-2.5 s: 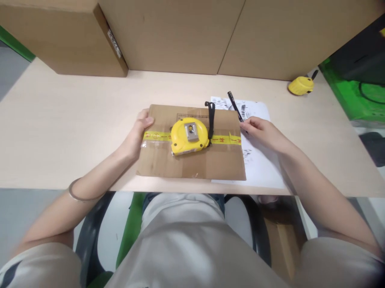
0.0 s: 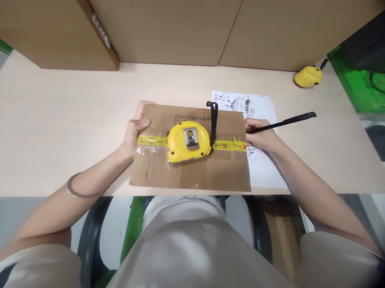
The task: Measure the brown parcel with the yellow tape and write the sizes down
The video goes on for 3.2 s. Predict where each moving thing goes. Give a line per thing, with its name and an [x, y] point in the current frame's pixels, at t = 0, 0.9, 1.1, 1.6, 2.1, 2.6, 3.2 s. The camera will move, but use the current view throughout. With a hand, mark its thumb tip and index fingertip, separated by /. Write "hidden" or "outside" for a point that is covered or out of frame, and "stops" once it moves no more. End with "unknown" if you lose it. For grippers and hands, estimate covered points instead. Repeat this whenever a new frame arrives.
brown cardboard parcel with yellow tape strip: [192, 147] [191, 146] [191, 146] [190, 147] [189, 151] [181, 155] [181, 155]
yellow tape measure with metal clip: [189, 142] [189, 142] [189, 142] [189, 142] [189, 142] [161, 121] [281, 135]
long black pen: [280, 123] [283, 124] [283, 124] [271, 107] [227, 107] stops
left hand: [151, 121]/[152, 111] [151, 121]/[153, 111] [151, 120]/[154, 112] [151, 122]/[156, 113] [149, 122]/[163, 119] [115, 97]/[161, 113] [153, 144]/[161, 119]
right hand: [229, 138]/[247, 136] [232, 137]/[248, 136] [232, 138]/[248, 136] [234, 132]/[251, 136] [222, 114]/[207, 97] [150, 147]/[132, 101] [252, 155]/[261, 120]

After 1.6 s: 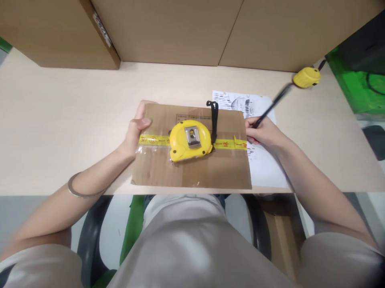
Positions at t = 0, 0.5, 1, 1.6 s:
brown cardboard parcel with yellow tape strip: [192, 146] [191, 149] [184, 153] [184, 153]
yellow tape measure with metal clip: [190, 140] [190, 140] [164, 120] [282, 134]
long black pen: [271, 107] [228, 106] stops
left hand: [152, 121]/[158, 112] [151, 121]/[164, 119] [117, 96]/[162, 112] [154, 143]/[162, 118]
right hand: [234, 131]/[250, 136] [224, 113]/[208, 97] [153, 145]/[136, 100] [253, 154]/[262, 120]

